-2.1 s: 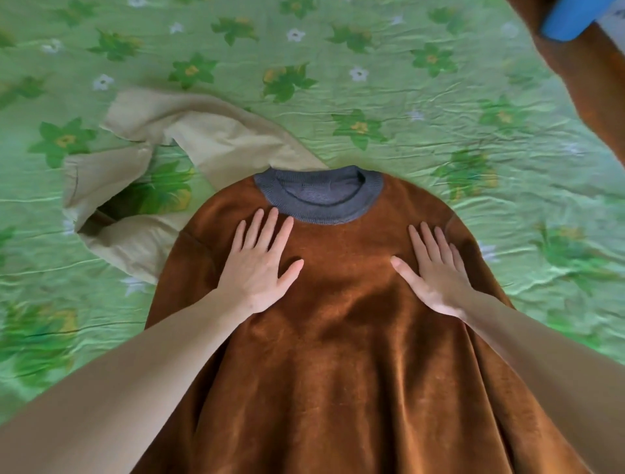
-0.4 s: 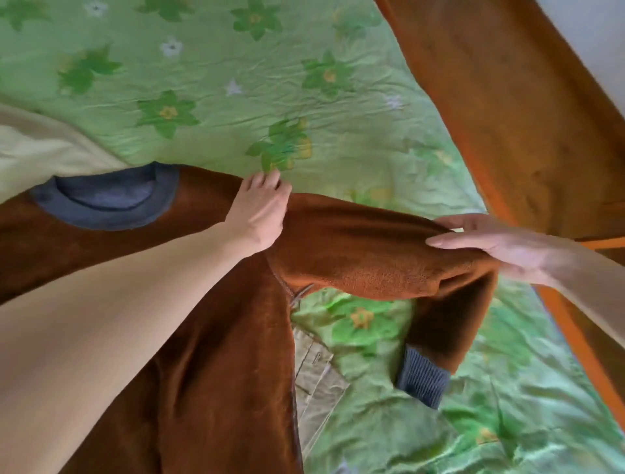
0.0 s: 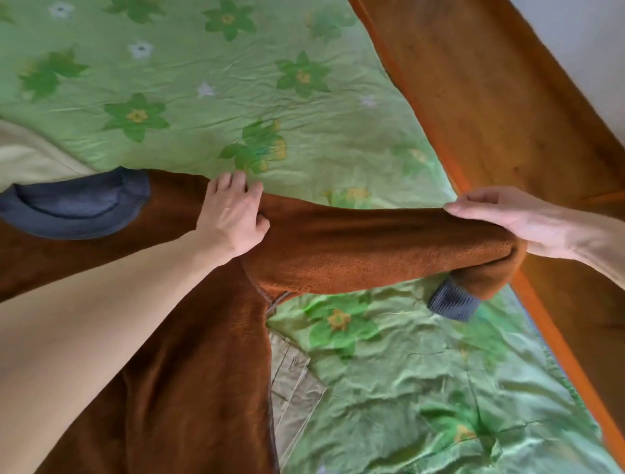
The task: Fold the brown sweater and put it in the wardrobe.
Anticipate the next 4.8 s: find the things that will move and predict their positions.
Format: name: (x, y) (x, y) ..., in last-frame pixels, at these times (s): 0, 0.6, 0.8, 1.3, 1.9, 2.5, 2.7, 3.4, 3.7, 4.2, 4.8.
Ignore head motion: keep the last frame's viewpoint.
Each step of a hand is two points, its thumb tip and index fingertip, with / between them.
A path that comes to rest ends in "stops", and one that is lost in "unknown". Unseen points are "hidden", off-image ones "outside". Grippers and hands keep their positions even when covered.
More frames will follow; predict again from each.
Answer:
brown sweater with grey trim: (195, 337) (220, 309) (232, 316) (240, 313) (242, 333) (183, 287) (153, 301) (93, 375) (63, 382) (90, 376) (85, 367)
left hand: (259, 217)/(249, 194) (252, 208)/(240, 187) (327, 229)/(324, 207) (350, 205)/(346, 202) (355, 213)/(351, 202) (389, 269)/(379, 243) (396, 236)/(408, 250) (58, 260)/(79, 248) outside outside outside
right hand: (449, 210)/(438, 223) (481, 237)/(513, 242) (494, 228)/(521, 243) (522, 278)/(523, 259) (531, 252)/(540, 262) (537, 238)/(540, 252) (443, 223)/(444, 239) (285, 206)/(277, 199) (258, 208)/(267, 195) (217, 254)/(239, 215) (179, 271)/(198, 232)

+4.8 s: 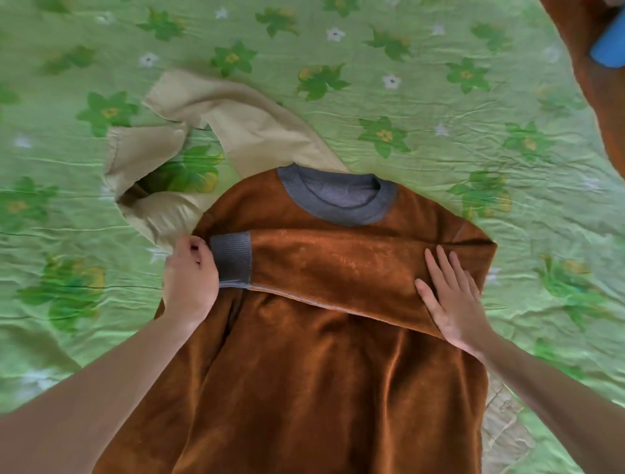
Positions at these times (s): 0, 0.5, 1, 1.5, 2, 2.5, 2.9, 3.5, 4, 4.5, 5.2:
brown sweater with grey trim: (327, 332) (307, 338) (270, 358) (212, 370) (190, 362) (188, 356) (178, 356) (282, 362) (333, 334) (337, 336) (339, 340)
left hand: (202, 245)/(202, 243) (187, 335)/(189, 336) (94, 389)/(104, 387) outside outside outside outside (116, 292)/(147, 272) (189, 272)/(201, 236) (188, 227)/(184, 213) (210, 241)/(182, 254)
right hand: (421, 282)/(428, 252) (371, 273)/(379, 243) (215, 303)/(211, 266) (92, 325)/(101, 314) (83, 271)/(106, 266) (73, 367)/(56, 336) outside/(3, 368) (197, 266)/(183, 245) (442, 254)/(423, 256) (469, 262)/(464, 267) (463, 272)/(471, 281)

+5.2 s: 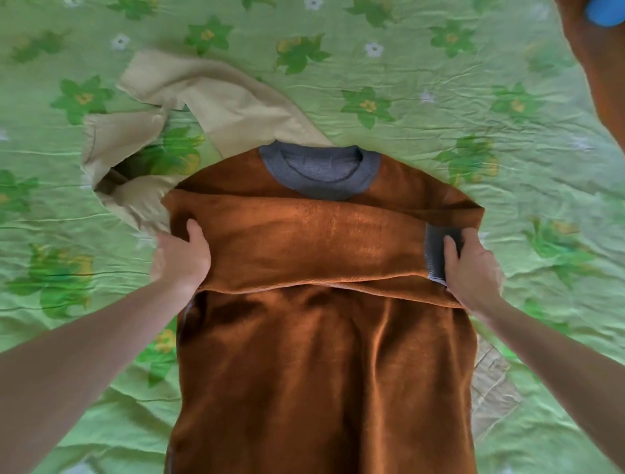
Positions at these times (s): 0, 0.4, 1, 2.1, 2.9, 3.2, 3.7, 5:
brown sweater with grey trim: (327, 313) (319, 307) (321, 299) (323, 331) (324, 409) (322, 409) (317, 433) (317, 423)
left hand: (192, 222)/(167, 238) (187, 224)/(170, 237) (217, 187)/(218, 158) (274, 277)/(280, 237) (221, 463)/(215, 411) outside outside outside
right hand: (448, 238)/(456, 247) (444, 240)/(456, 247) (400, 195)/(406, 162) (371, 284)/(359, 247) (426, 435)/(419, 388) outside outside outside

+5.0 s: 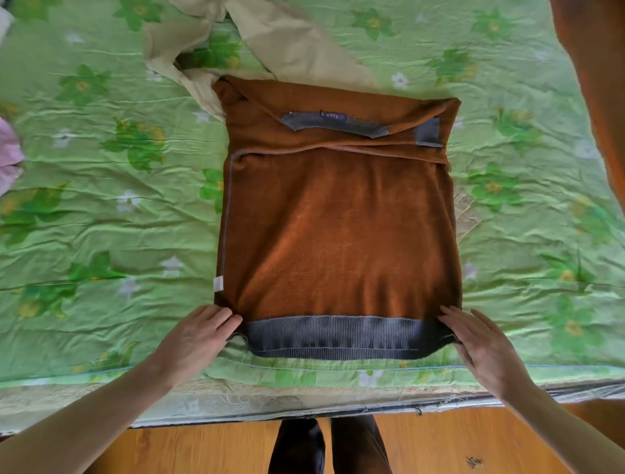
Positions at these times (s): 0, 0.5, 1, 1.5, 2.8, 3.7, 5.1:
brown sweater with grey trim: (339, 230) (342, 186) (349, 161) (341, 165) (342, 168) (349, 123) (345, 119)
left hand: (215, 347)/(231, 323) (211, 229)/(221, 235) (208, 147)/(209, 157) (226, 149)/(222, 162) (218, 243)/(252, 197) (226, 110)/(233, 110) (255, 70)/(234, 66)
right hand: (456, 338)/(446, 316) (493, 234)/(484, 234) (482, 154)/(475, 164) (459, 160)/(461, 170) (463, 242)/(436, 206) (477, 137)/(472, 142) (445, 95)/(458, 95)

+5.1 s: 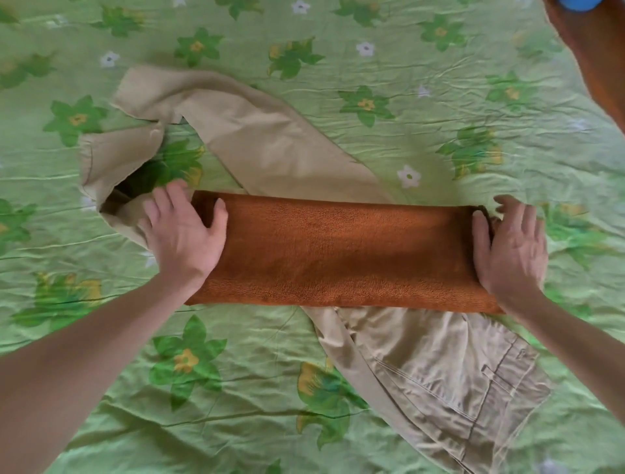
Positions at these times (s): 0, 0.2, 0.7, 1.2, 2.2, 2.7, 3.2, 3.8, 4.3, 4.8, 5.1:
brown sweater with grey trim: (344, 254) (344, 253) (343, 257) (350, 257) (272, 242) (256, 245) (256, 245) (259, 251) (264, 254) (251, 277) hidden
left hand: (216, 201)/(188, 196) (314, 258)/(301, 220) (265, 243)/(248, 203) (351, 257)/(342, 216) (325, 221)/(311, 199) (210, 238)/(200, 233) (240, 241)/(228, 209) (235, 242)/(212, 214) (232, 243)/(212, 255) (108, 232)/(116, 208) unknown
right hand: (481, 215)/(495, 208) (396, 260)/(400, 222) (423, 264)/(448, 234) (463, 239)/(501, 238) (371, 202)/(335, 200) (253, 259)/(272, 207) (261, 243)/(272, 207) (284, 240)/(294, 204) (291, 248)/(317, 242) (369, 231)/(375, 220) unknown

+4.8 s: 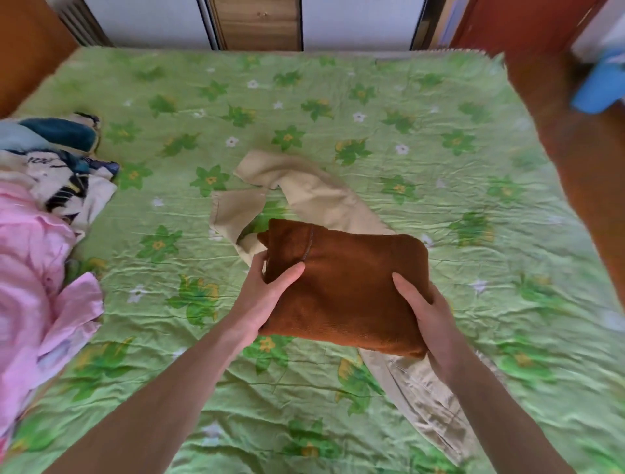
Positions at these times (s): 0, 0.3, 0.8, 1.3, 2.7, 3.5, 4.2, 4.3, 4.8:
brown sweater with grey trim: (347, 288) (453, 307) hidden hidden hidden outside outside outside outside
left hand: (305, 265)/(286, 253) (379, 249)/(319, 211) unknown
right hand: (395, 276)/(397, 272) (619, 322)/(568, 281) unknown

